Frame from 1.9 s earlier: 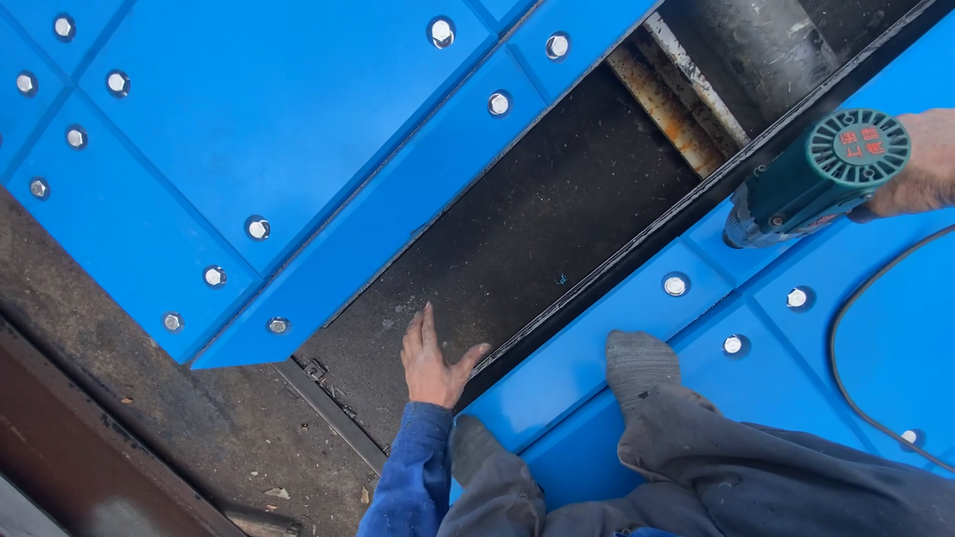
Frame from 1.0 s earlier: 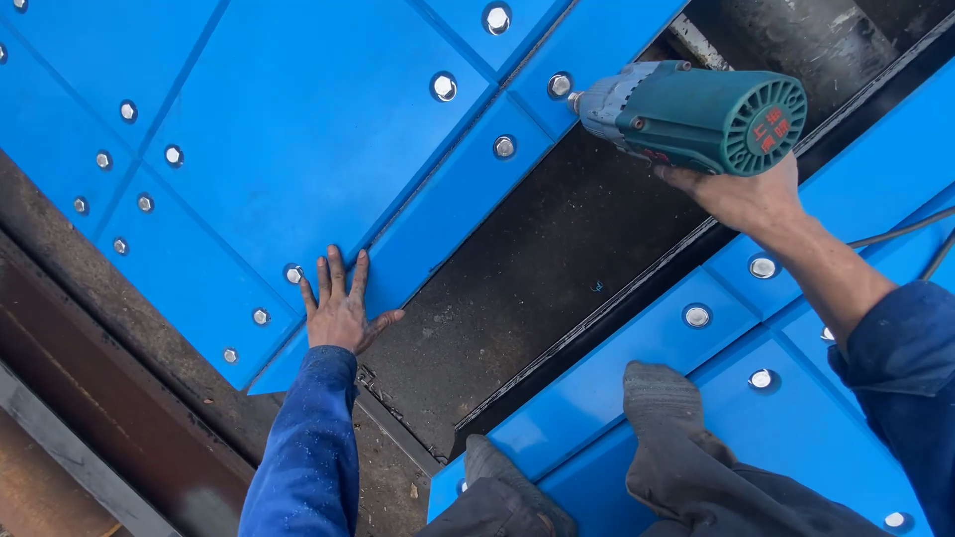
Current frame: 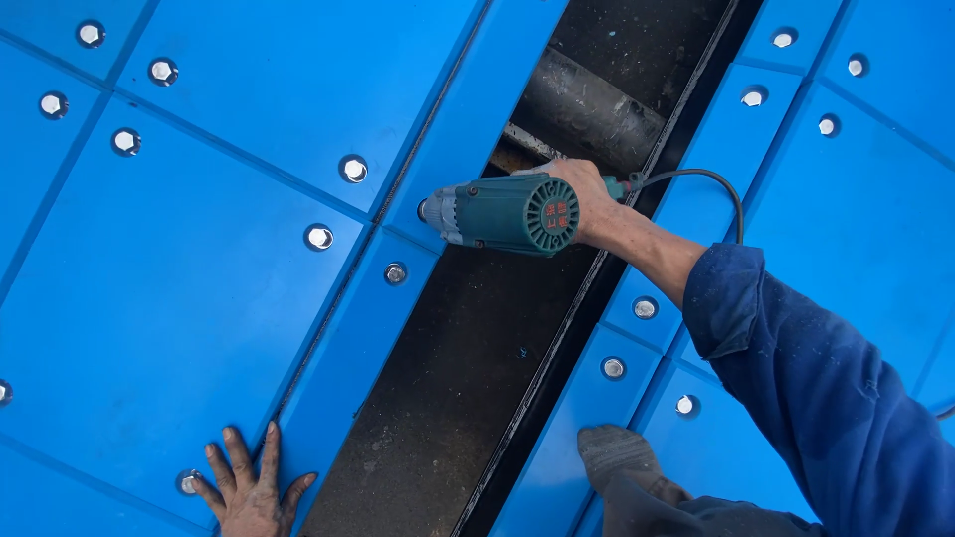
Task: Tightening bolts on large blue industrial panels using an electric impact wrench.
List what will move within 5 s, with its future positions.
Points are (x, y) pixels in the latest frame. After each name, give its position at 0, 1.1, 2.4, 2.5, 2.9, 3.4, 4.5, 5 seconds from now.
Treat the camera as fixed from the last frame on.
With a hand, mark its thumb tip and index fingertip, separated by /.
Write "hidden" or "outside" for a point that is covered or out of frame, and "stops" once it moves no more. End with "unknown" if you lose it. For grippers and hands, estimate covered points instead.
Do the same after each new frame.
green electric impact wrench: (504, 212) (525, 212) (494, 336) (483, 333) (481, 292) (483, 315) (488, 302) (495, 278)
black wrench power cord: (719, 179) (648, 173) (626, 232) (618, 236) (600, 251) (615, 236) hidden hidden
right hand: (524, 219)/(533, 204) (529, 199)/(532, 185) (497, 314)/(492, 294) (481, 307)/(476, 281) (508, 312)/(492, 296) (485, 297)/(485, 280) (483, 289)/(482, 267) (495, 279)/(492, 254)

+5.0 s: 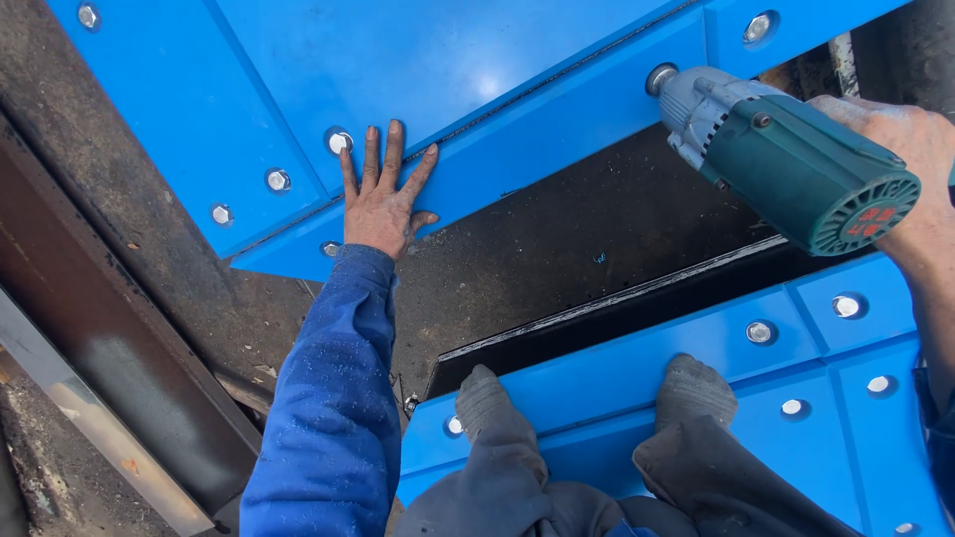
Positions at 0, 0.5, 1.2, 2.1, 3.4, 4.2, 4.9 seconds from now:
green electric impact wrench: (783, 161) (679, 290) (333, 374) (278, 356) (270, 410) (282, 144) (298, 141)
black wrench power cord: hidden (802, 437) (523, 366) (503, 325) (535, 396) (536, 287) (536, 170)
left hand: (435, 227)/(436, 151) (566, 398)/(578, 321) (288, 385)/(331, 354) (235, 410)/(219, 385) (209, 470)/(184, 454) (207, 86)/(215, 97) unknown
right hand: (786, 162)/(808, 132) (735, 275)/(727, 238) (380, 356)/(353, 332) (350, 331)/(342, 313) (354, 362)/(336, 335) (346, 177)/(352, 146) (347, 168)/(352, 133)

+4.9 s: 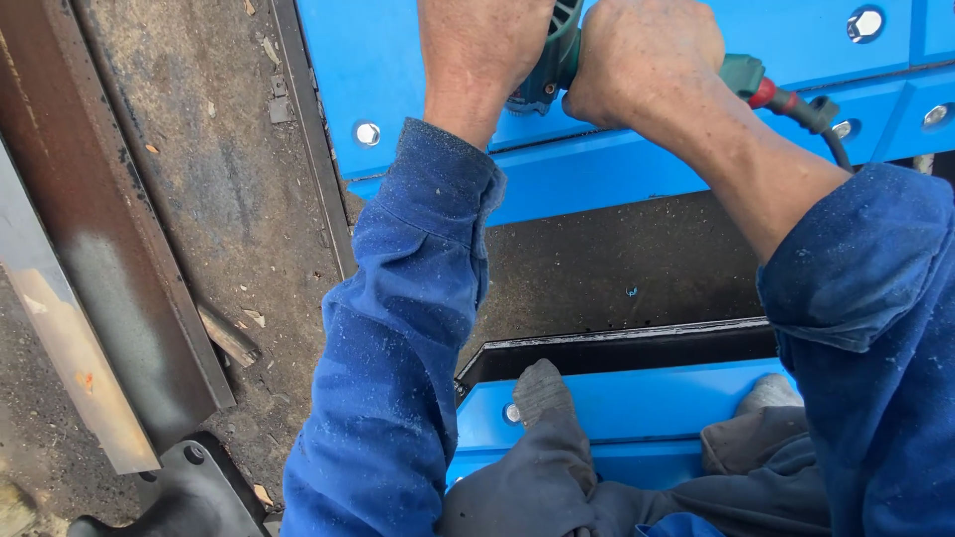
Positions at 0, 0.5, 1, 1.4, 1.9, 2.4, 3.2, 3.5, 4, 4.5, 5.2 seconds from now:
green electric impact wrench: (555, 57) (547, 45) (557, 40) (579, 29) (466, 34) (403, 32) (401, 49) (406, 49) (407, 54) (367, 44) (234, 74)
black wrench power cord: (836, 146) (851, 114) (856, 99) (826, 88) (747, 73) (673, 59) (668, 62) (671, 57) (695, 42) (631, 27) (530, 43)
right hand: (593, 99)/(616, 65) (594, 90)/(605, 54) (598, 82)/(610, 48) (599, 78)/(607, 64) (513, 96)/(524, 72) (464, 93)/(481, 68) (462, 84)/(459, 55) (462, 83)/(461, 56) (452, 82)/(481, 55) (412, 70)/(428, 40) (363, 91)/(361, 70)

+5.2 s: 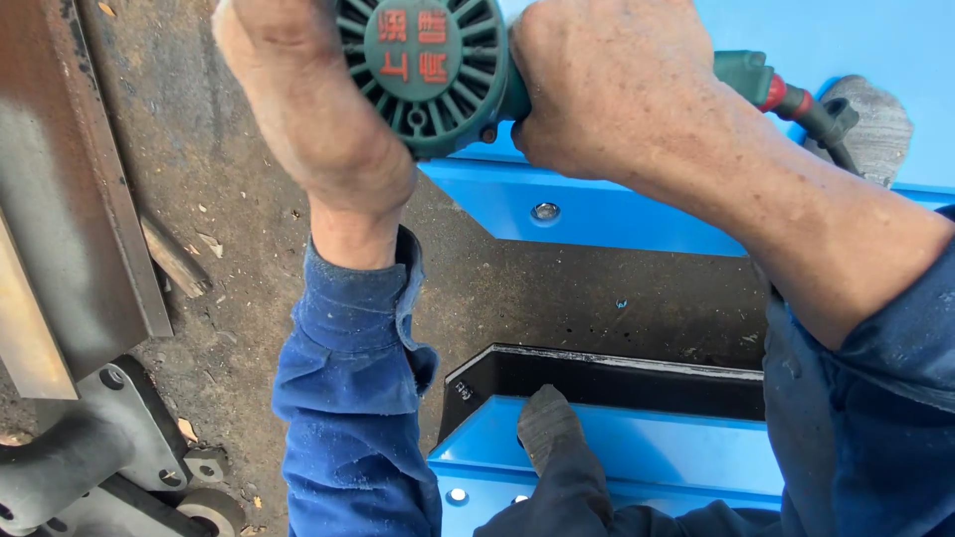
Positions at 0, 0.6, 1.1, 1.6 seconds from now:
green electric impact wrench: (430, 72) (442, 81) (443, 73) (446, 81)
black wrench power cord: (839, 152) (827, 181) (869, 159) (874, 145)
left hand: (283, 26)/outside outside outside outside

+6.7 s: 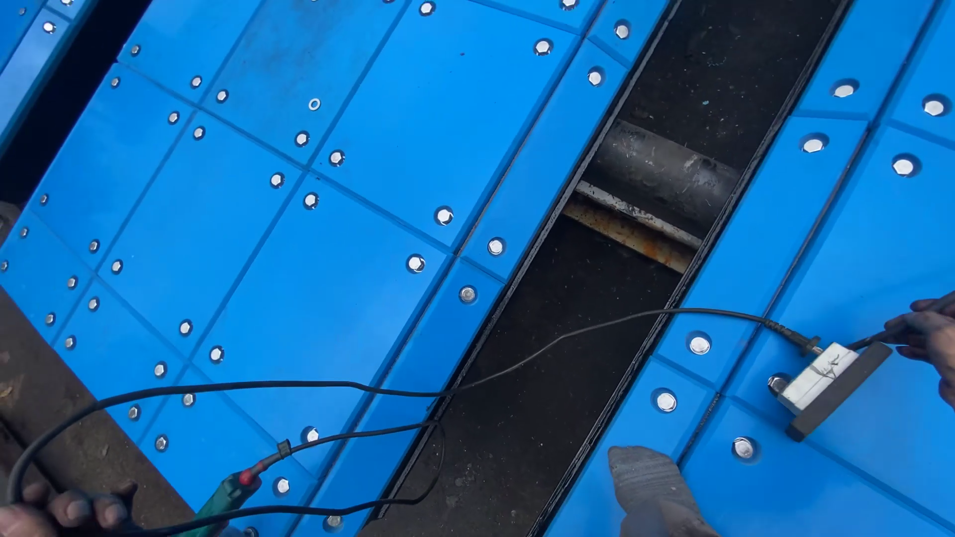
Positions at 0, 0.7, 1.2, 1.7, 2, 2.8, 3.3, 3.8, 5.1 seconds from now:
green electric impact wrench: (216, 510) (216, 510) (216, 510) (216, 510) (216, 510) (216, 510) (216, 510) (216, 510) outside
black wrench power cord: hidden (352, 343) (278, 412) (220, 301) (164, 173) (504, 429) (504, 429) (504, 429) hidden
white extension socket on dark base with cable: (828, 383) (405, 432) (580, 403) (732, 378) (439, 13) hidden hidden hidden hidden
right hand: (905, 315)/(900, 314) (548, 428)/(536, 430) unknown

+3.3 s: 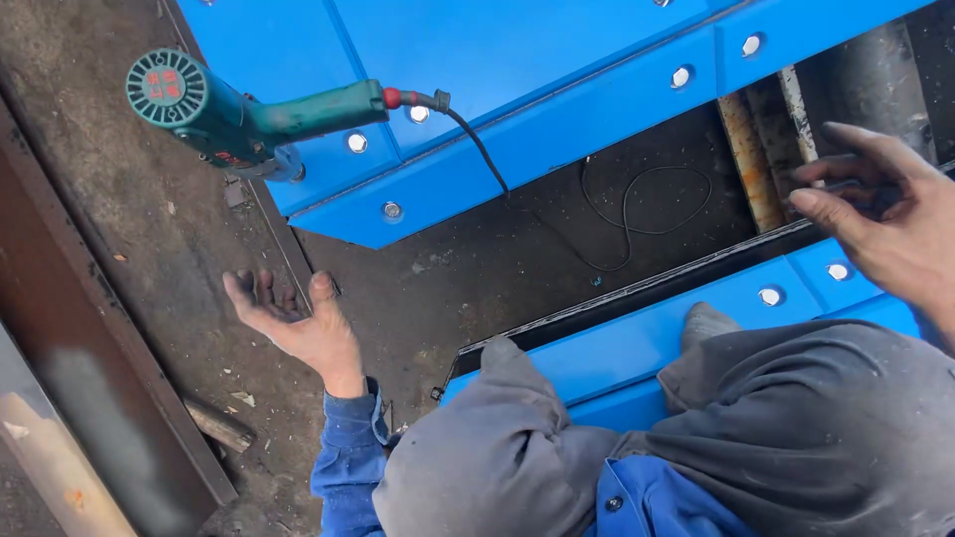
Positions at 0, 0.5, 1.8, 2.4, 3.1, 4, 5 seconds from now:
green electric impact wrench: (216, 116) (216, 116) (231, 116) outside outside outside outside
black wrench power cord: (575, 246) (575, 246) hidden outside outside outside outside
left hand: (326, 276)/(233, 282) (428, 288)/(404, 267) (94, 39)/(154, 46) outside outside outside outside
right hand: (798, 202)/(830, 133) (591, 260)/(585, 184) (313, 134)/(326, 132) outside outside outside outside

